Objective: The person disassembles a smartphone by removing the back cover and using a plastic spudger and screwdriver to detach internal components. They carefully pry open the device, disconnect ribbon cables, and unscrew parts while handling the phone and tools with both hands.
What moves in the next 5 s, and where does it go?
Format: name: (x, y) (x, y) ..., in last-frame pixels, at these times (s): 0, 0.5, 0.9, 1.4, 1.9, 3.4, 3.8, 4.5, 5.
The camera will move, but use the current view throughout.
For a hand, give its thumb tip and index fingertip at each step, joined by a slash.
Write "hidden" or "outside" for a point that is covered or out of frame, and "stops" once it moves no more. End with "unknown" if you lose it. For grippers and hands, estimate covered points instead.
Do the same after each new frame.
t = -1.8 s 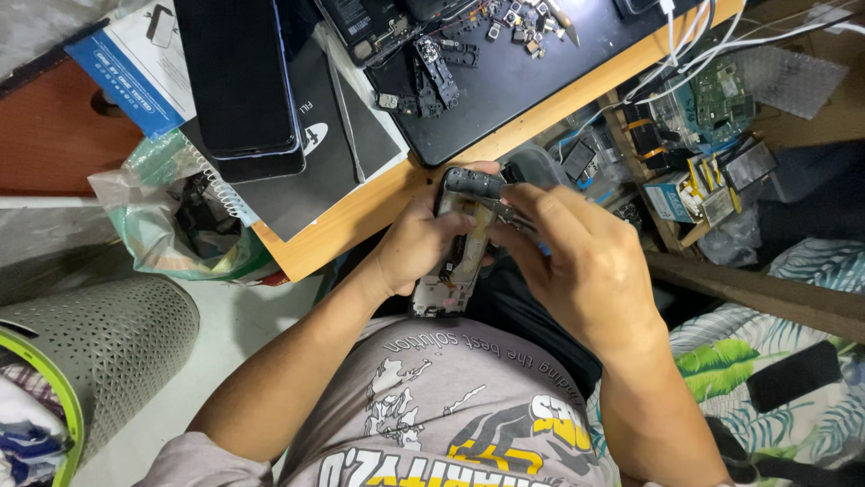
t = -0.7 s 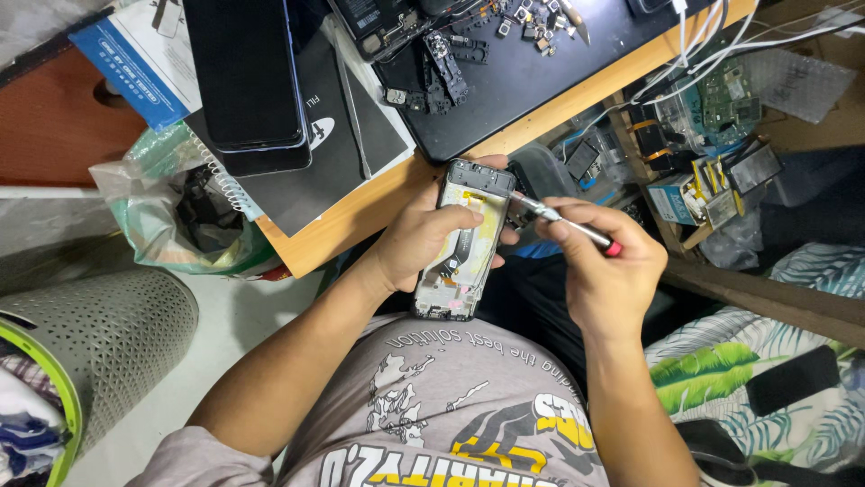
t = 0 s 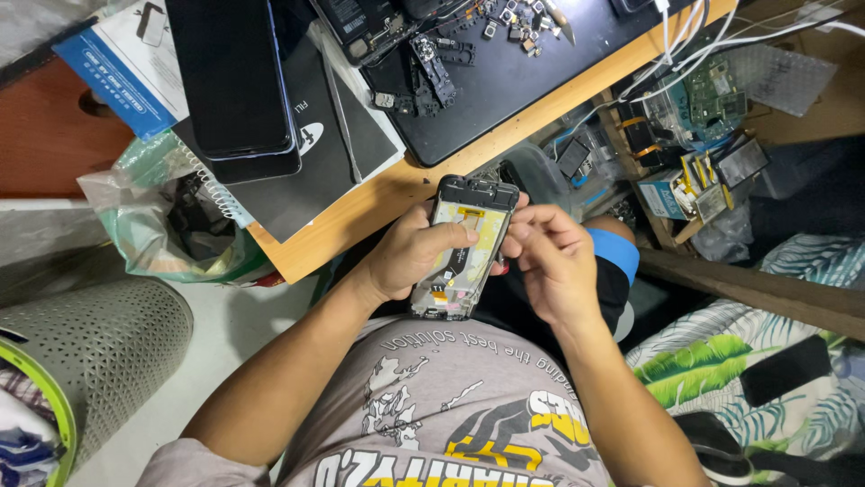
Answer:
opened smartphone with exposed internals: (462, 249) (459, 257) (449, 254) (445, 239) (467, 246) (464, 254) stops
silver precision screwdriver with red cap: (503, 239) (491, 242) (482, 243) (488, 228) (589, 208) (525, 227) stops
left hand: (475, 231)/(514, 201) (468, 246)/(498, 228) (458, 240)/(490, 220) (450, 216)/(491, 189) (481, 224)/(504, 173) (482, 234)/(503, 179) stops
right hand: (525, 225)/(520, 216) (508, 177)/(503, 178) (446, 63)/(450, 52) (542, 161)/(536, 162) (582, 221)/(589, 210) (518, 242)/(515, 210) (514, 245)/(507, 222) (517, 245)/(517, 222) (518, 244)/(515, 225)

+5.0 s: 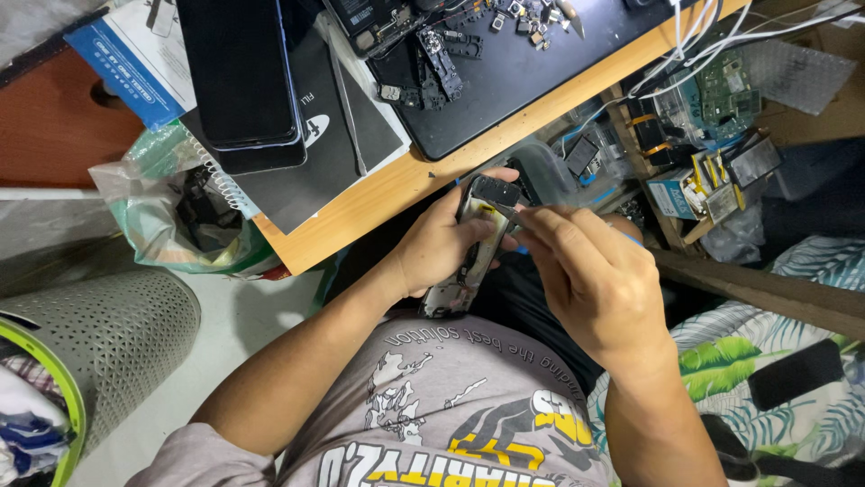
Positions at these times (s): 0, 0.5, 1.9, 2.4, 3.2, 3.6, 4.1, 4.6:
silver precision screwdriver with red cap: (538, 225) (562, 203) (492, 235) (506, 232) (564, 237) (560, 235) (567, 237) (563, 227)
left hand: (491, 227)/(515, 178) (489, 224)/(520, 192) (467, 231)/(493, 220) (468, 211)/(508, 187) (495, 231)/(521, 172) (496, 230)/(523, 176) (501, 233)/(527, 181) (496, 232)/(520, 178)
right hand: (529, 236)/(527, 216) (568, 215)/(575, 203) (454, 47)/(459, 36) (541, 198)/(526, 191) (577, 249)/(587, 241) (561, 245)/(569, 237) (562, 225)/(573, 219) (553, 228)/(565, 204)

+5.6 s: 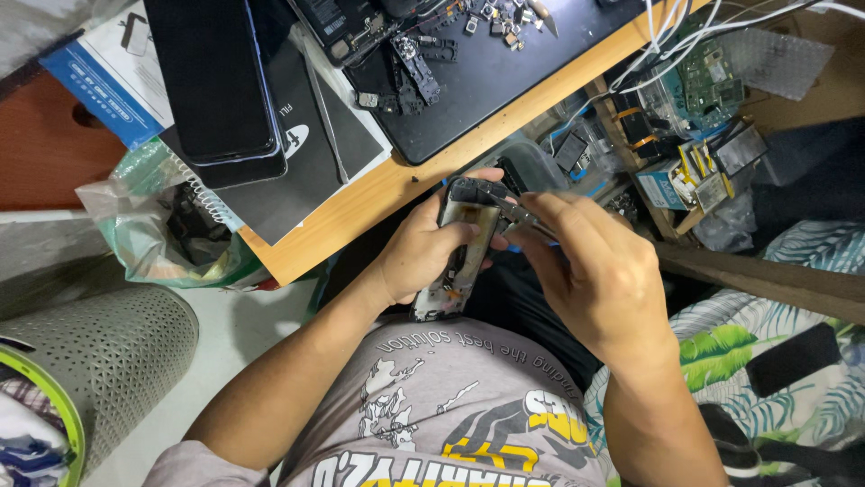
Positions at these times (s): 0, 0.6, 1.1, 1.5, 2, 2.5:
opened smartphone with exposed internals: (458, 249) (462, 255) (469, 260) (466, 269) (444, 257) (455, 247)
silver precision screwdriver with red cap: (538, 227) (567, 199) (519, 251) (507, 268) (488, 251) (509, 233)
left hand: (478, 232)/(499, 176) (475, 235)/(510, 193) (483, 246)/(520, 221) (483, 261)/(512, 253) (463, 247)/(494, 215) (469, 229)/(501, 198)
right hand: (522, 230)/(531, 206) (575, 207)/(577, 199) (547, 212)/(528, 209) (508, 198)/(501, 189) (488, 116)/(485, 123) (524, 243)/(512, 214)

